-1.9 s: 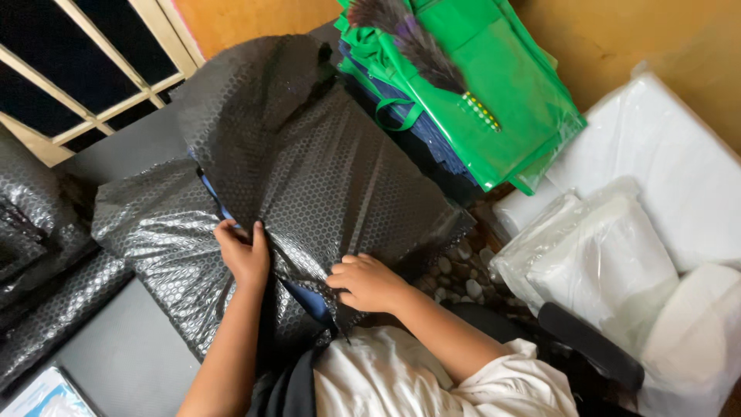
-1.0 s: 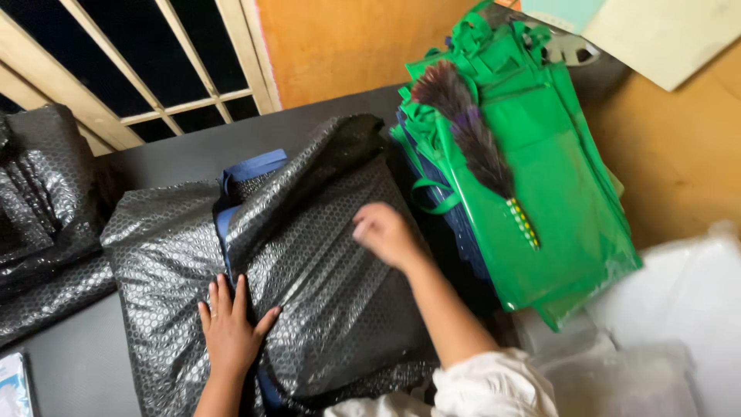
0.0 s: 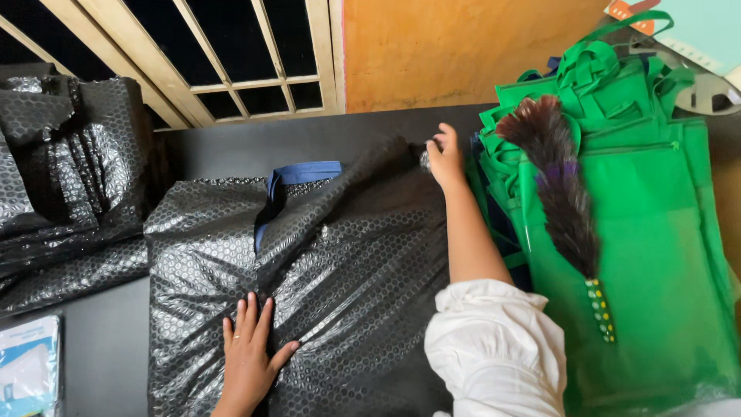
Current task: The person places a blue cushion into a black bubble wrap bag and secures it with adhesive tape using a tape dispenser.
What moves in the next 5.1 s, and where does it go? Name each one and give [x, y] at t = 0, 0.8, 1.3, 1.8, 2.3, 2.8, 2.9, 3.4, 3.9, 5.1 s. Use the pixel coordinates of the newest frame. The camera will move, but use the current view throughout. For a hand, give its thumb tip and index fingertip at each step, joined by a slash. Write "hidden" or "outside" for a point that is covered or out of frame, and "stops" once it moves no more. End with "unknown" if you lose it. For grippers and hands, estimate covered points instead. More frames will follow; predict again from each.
blue cushion in black bubble wrap: [299, 295] [302, 307] [287, 313] [294, 306] [302, 269] [300, 253] [302, 254] [306, 256] [306, 262] [306, 273]
left hand: [296, 343]/[270, 300] [261, 404]/[247, 337] outside/[258, 353] outside/[264, 399] [263, 370]/[278, 347] [283, 358]/[285, 324] [290, 358]/[290, 326] [296, 328]/[296, 303] [313, 353]/[324, 328] [299, 339]/[300, 335]
right hand: [430, 144]/[439, 127] [270, 407]/[284, 361] [275, 391]/[271, 383] outside/[346, 407] [351, 365]/[351, 341] [384, 329]/[369, 310] [387, 332]/[373, 315] [409, 369]/[395, 346] [435, 356]/[454, 334] [457, 347]/[498, 350]

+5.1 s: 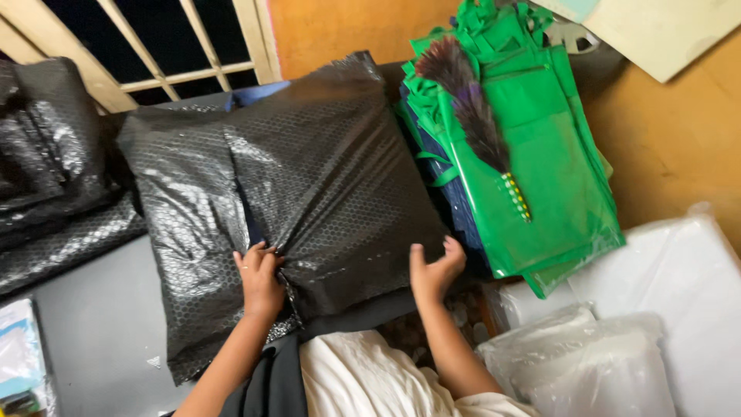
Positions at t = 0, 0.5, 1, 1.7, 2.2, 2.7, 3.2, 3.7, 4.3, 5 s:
left hand: [280, 267]/[280, 260] [242, 280]/[222, 245] [265, 270]/[261, 245] [269, 266]/[259, 238] [280, 260]/[268, 227] [281, 231]/[269, 231] [277, 235]/[265, 240] [276, 234]/[262, 230] [277, 235]/[265, 214] [66, 389]/[21, 391]
right hand: [416, 248]/[447, 240] [276, 280]/[281, 251] [285, 273]/[281, 256] [281, 282]/[288, 252] [284, 261]/[278, 259] [281, 274]/[278, 270] [245, 189]/[252, 165] [241, 142]/[244, 144] [276, 231]/[245, 209] [285, 218]/[257, 204]

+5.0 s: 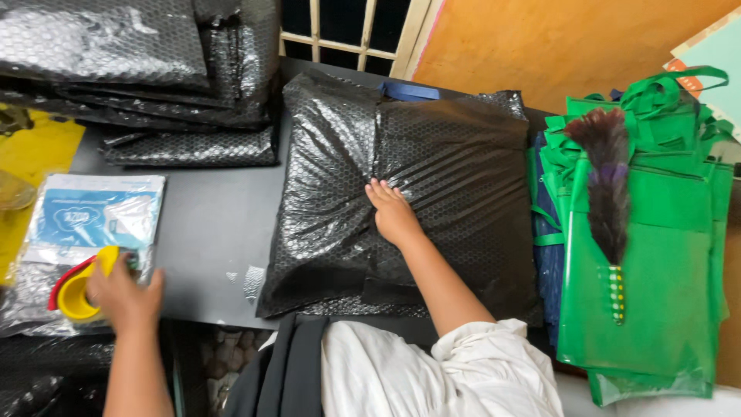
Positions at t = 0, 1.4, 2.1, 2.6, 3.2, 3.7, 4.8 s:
yellow tape dispenser: [88, 286] [291, 275] [329, 304] [332, 304] [331, 303] [335, 301] [334, 293]
left hand: [162, 268]/[133, 253] [272, 301]/[281, 280] [307, 323]/[316, 301] [312, 319]/[320, 299] [322, 318]/[314, 313] [329, 313]/[324, 304] [330, 318]/[312, 322]
right hand: [386, 210]/[367, 186] [403, 226]/[402, 208] [373, 274]/[350, 264] [375, 291]/[366, 284] [373, 299]/[373, 306] [365, 307]/[370, 309] [337, 317]/[345, 320]

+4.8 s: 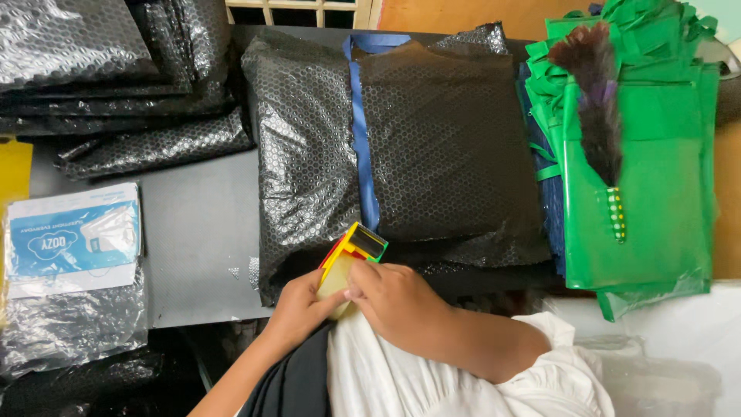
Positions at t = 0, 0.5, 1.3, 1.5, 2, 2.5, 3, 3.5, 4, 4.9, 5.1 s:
yellow tape dispenser: [348, 266] [340, 284] [313, 304] [241, 305] [129, 279] [136, 283] stops
strip of clear tape: hidden [394, 245] [358, 263] [382, 281] [402, 256] [469, 198] [433, 205] [419, 196] [373, 148] [367, 155] [363, 154]
left hand: [348, 291]/[330, 299] [340, 322]/[322, 316] [300, 341]/[309, 323] [238, 336]/[238, 321] [178, 283]/[143, 296] [339, 220]/[328, 186] [373, 205]/[365, 192] [370, 190]/[360, 197] [366, 191]/[357, 196] [368, 190]/[361, 198] [371, 192]/[365, 196]
right hand: [357, 289]/[366, 290] [399, 234]/[416, 200] [364, 258]/[370, 241] [375, 275]/[390, 260] [412, 242]/[426, 226] [476, 176]/[455, 169] [437, 182]/[424, 170] [418, 185]/[412, 173] [371, 145]/[380, 129] [370, 145]/[367, 143] [374, 143]/[366, 144]

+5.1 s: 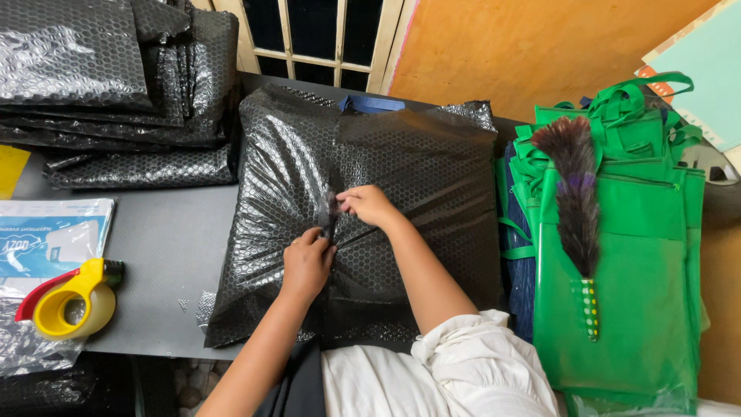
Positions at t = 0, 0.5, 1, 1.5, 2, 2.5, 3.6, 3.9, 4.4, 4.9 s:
strip of clear tape: [333, 208] [327, 209] [323, 209] [325, 208] [321, 201] [320, 201] [325, 206] stops
left hand: [334, 247]/[327, 250] [334, 247]/[326, 252] [331, 246]/[323, 251] [333, 236]/[313, 235] [319, 206]/[304, 203] [323, 212]/[301, 201] [280, 227]/[273, 210] [255, 275]/[227, 237] [257, 301]/[218, 251] [252, 316]/[217, 269]
right hand: [346, 200]/[339, 200] [320, 214]/[335, 205] [324, 211]/[323, 202] [345, 218]/[324, 201] [345, 222]/[333, 196] [344, 222]/[331, 196] [401, 253]/[418, 218] [479, 279]/[504, 268] [444, 292]/[460, 282] [318, 323]/[324, 307]

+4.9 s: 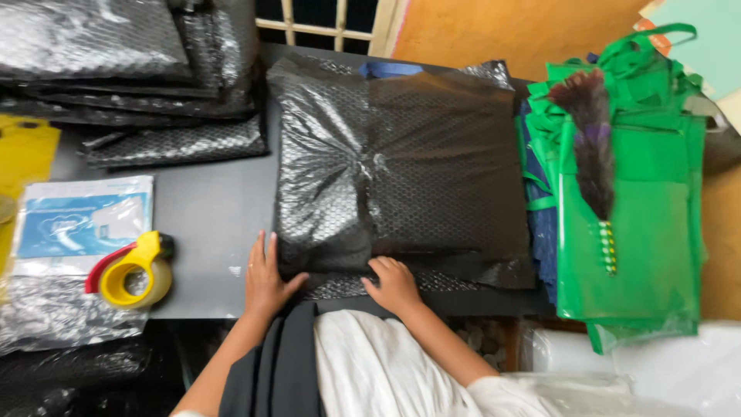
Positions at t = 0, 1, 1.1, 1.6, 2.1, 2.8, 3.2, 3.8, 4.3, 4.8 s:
blue cushion in black bubble wrap: [399, 176] [370, 194] stops
yellow tape dispenser: [133, 273] [131, 303] [148, 317] [200, 370] [231, 363] [250, 356] [240, 357] [239, 373] [235, 374] [240, 398]
left hand: [305, 278]/[272, 235] [150, 338]/[132, 324] [160, 358]/[150, 340] [214, 413]/[209, 402] [241, 408]/[235, 399] [256, 389]/[240, 396] [257, 389]/[245, 390] [260, 386]/[244, 376] [255, 381]/[240, 376] outside/[236, 416]
right hand: [365, 281]/[369, 266] [286, 302]/[286, 298] [253, 311]/[246, 301] [212, 315]/[179, 328] [245, 313]/[233, 316] [293, 307]/[291, 318] [264, 328]/[257, 313] [254, 354]/[240, 336] [244, 349]/[236, 333] [232, 318]/[219, 290]

